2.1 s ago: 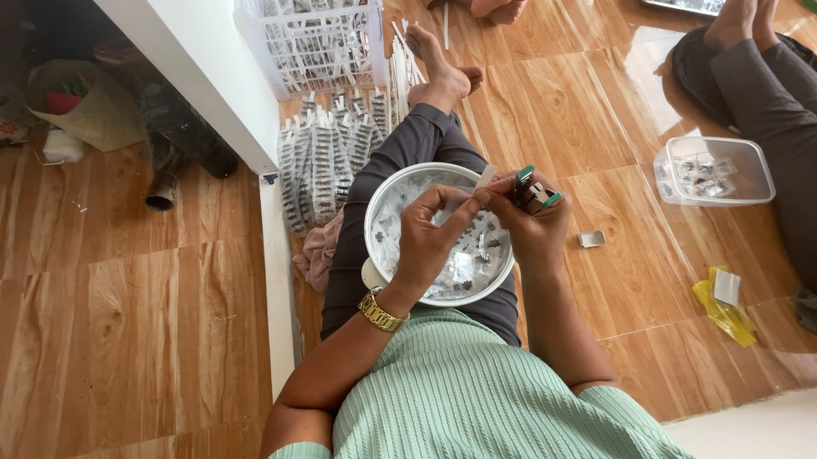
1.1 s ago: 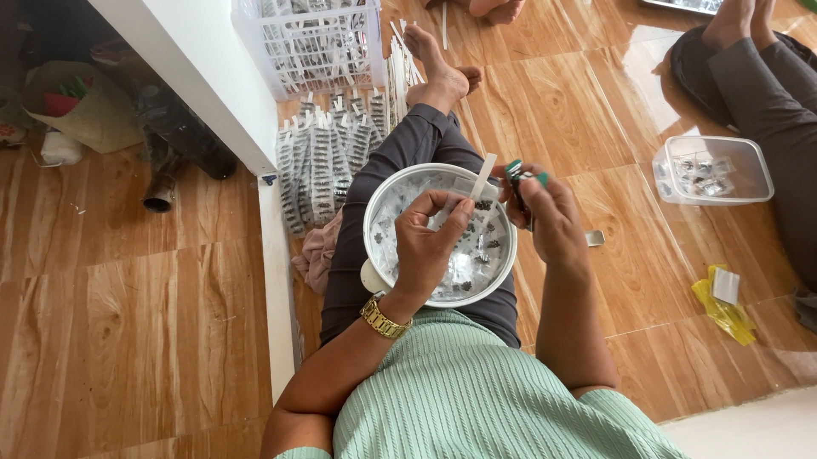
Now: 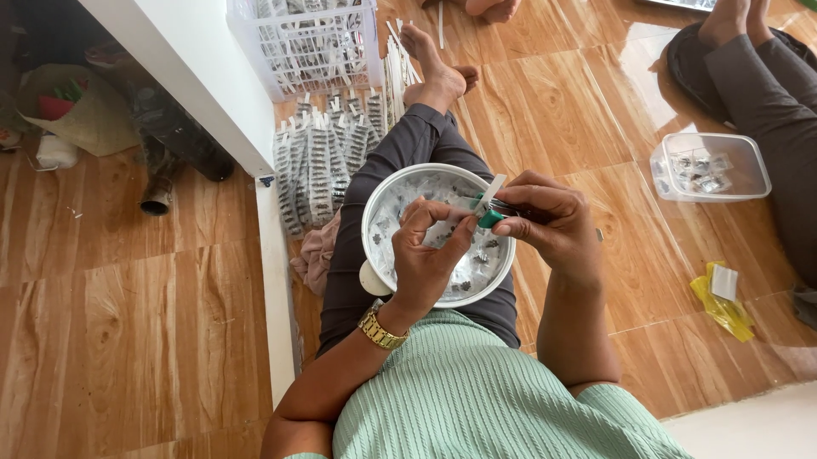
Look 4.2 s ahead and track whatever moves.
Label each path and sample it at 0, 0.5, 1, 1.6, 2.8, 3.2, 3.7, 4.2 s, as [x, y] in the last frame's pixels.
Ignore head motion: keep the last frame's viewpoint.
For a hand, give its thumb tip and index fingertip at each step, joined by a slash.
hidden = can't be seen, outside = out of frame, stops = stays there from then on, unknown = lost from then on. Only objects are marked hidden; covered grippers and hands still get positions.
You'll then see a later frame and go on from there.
green and metal stapler: [495, 210] [500, 215] [498, 215] [501, 218] hidden [457, 233] hidden hidden
long strip of clear sachets with white tab: [475, 222] [474, 227] [473, 227] [471, 227] [433, 178] [452, 109] [421, 212] [418, 208]
left hand: [477, 221]/[470, 217] [478, 226]/[471, 220] [475, 224]/[469, 221] [483, 238]/[475, 199] [435, 137]/[434, 138] outside/[444, 3] [404, 184]/[382, 152] [414, 251]/[402, 211]
right hand: [488, 229]/[493, 201] [488, 233]/[495, 213] [487, 232]/[494, 212] [484, 235]/[494, 215] [450, 246]/[449, 220] [473, 228]/[448, 184] [430, 232]/[433, 236] [433, 229]/[432, 226]

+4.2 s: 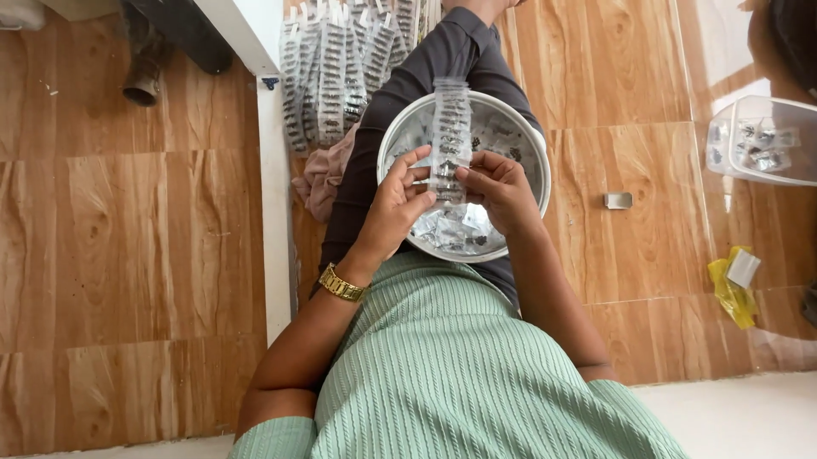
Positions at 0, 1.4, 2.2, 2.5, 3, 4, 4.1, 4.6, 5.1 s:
long strip of clear sachets with white tab: [449, 143] [447, 137] [449, 147] [454, 152] [459, 153] [470, 159] [470, 159] [475, 153] [478, 152]
left hand: [437, 195]/[431, 144] [441, 179]/[425, 123] [435, 178]/[424, 127] [434, 188]/[428, 127] [442, 156]/[436, 102] [450, 179]/[446, 119] [451, 175]/[445, 116] [451, 177]/[453, 113] [448, 175]/[452, 126]
right hand: [461, 171]/[461, 166] [446, 188]/[453, 175] [476, 171]/[460, 155] [466, 164]/[467, 156] [468, 176]/[471, 168] [530, 139]/[490, 133] [516, 148]/[487, 131] [525, 145]/[491, 133] [490, 154]/[496, 142]

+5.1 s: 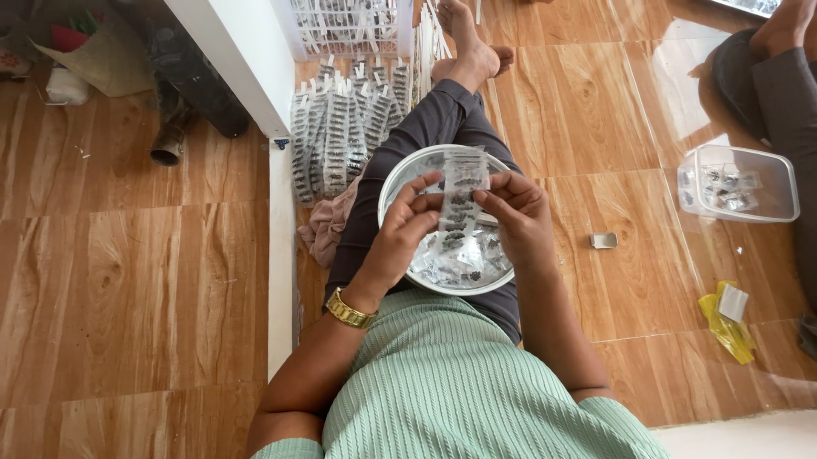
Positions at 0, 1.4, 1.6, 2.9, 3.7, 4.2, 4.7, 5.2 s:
long strip of clear sachets with white tab: [462, 194] [451, 183] [454, 187] [466, 196] [463, 180] [446, 153] [425, 138] [424, 139]
left hand: [438, 214]/[440, 173] [447, 196]/[441, 143] [453, 201]/[442, 143] [462, 225]/[456, 165] [455, 199]/[455, 154] [432, 148]/[437, 120] [414, 102]/[415, 77] [411, 94]/[413, 76]
right hand: [473, 196]/[477, 185] [491, 186]/[465, 193] [491, 177]/[470, 203] [462, 190]/[460, 196] [481, 178]/[465, 170] [436, 221]/[429, 200] [450, 227]/[430, 188] [445, 236]/[429, 183]

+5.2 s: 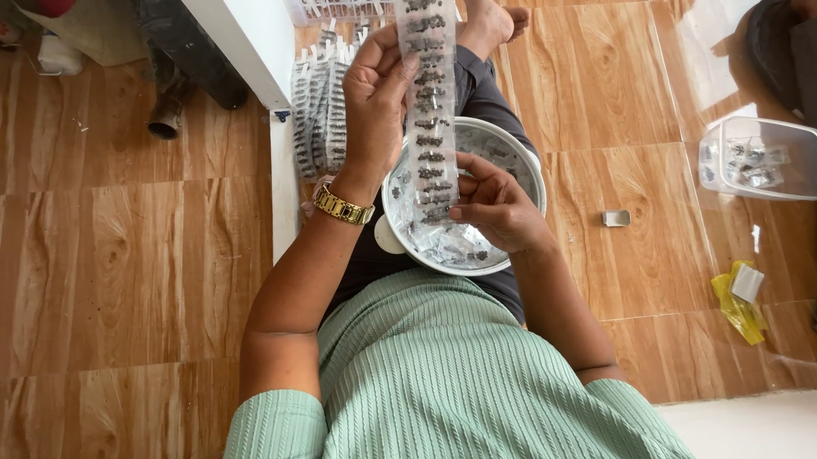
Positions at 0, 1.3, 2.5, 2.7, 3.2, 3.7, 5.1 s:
long strip of clear sachets with white tab: [430, 108] [429, 106] [451, 100] [453, 104] [459, 108] [467, 109] [472, 125]
left hand: [415, 57]/[418, 35] [413, 57]/[411, 33] [439, 86]/[439, 53] [441, 89]/[444, 59] [445, 102]/[445, 69] [452, 109]/[455, 79] [469, 139]/[465, 101]
right hand: [451, 214]/[435, 157] [460, 219]/[446, 157] [458, 188]/[451, 171] [458, 189]/[449, 167] [466, 175]/[460, 160] [463, 175]/[466, 157] [481, 164]/[478, 149]

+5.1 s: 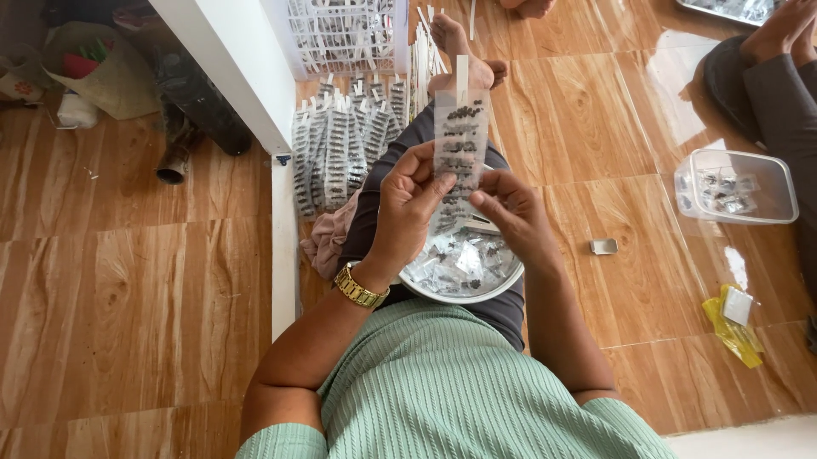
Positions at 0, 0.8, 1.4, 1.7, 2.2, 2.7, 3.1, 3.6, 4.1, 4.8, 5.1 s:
long strip of clear sachets with white tab: [458, 163] [476, 185] [472, 184] [475, 190] [470, 189] [478, 189] [480, 190] [464, 204] [458, 216] stops
left hand: [455, 175]/[450, 143] [469, 201]/[472, 168] [465, 199]/[467, 166] [467, 206]/[469, 173] [466, 202]/[465, 168] [471, 205]/[471, 172] [472, 221]/[473, 180] [460, 191]/[456, 147] [451, 188]/[453, 158] [464, 204]/[467, 165] [455, 206]/[456, 166]
right hand: [467, 197]/[465, 184] [491, 167]/[492, 168] [474, 195]/[478, 154] [487, 180]/[482, 162] [474, 202]/[479, 168] [483, 193]/[480, 165] [480, 184]/[488, 180] [459, 209]/[465, 202] [488, 204]/[488, 168] [487, 195]/[484, 190] [530, 187]/[497, 155]

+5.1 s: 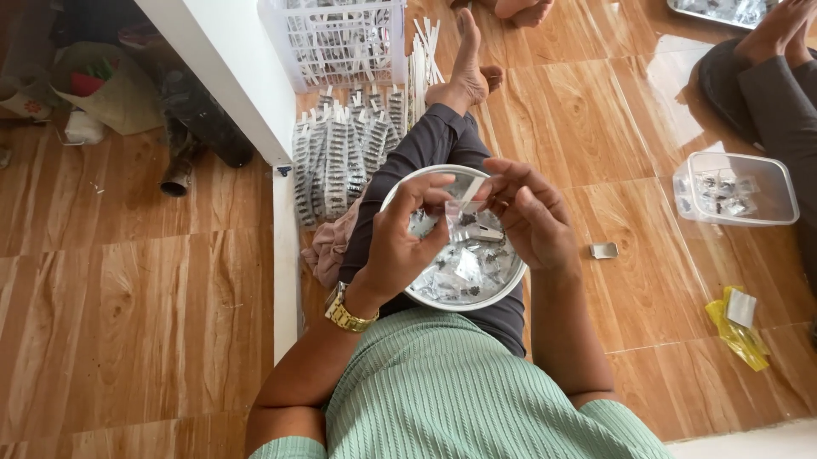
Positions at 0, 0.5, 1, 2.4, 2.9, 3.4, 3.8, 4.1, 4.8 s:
long strip of clear sachets with white tab: [452, 223] [450, 215] [394, 197] [312, 128] hidden hidden hidden hidden hidden
single small clear sachet: hidden hidden [495, 254] [476, 200] [459, 168] [481, 196] [487, 210] [522, 207] [523, 204]
left hand: [448, 213]/[447, 174] [448, 211]/[455, 204] [400, 178]/[402, 179] [311, 92]/[306, 89] [415, 151]/[419, 138] [471, 190]/[469, 184] [487, 199]/[481, 193] [507, 203]/[504, 201] [521, 206]/[531, 188]
right hand: [521, 193]/[489, 162] [466, 202]/[473, 201] [506, 256]/[511, 257] [487, 194]/[494, 194] [463, 167]/[476, 164] [506, 182]/[489, 186] [487, 203]/[486, 201] [535, 200]/[540, 196] [521, 201]/[521, 195]

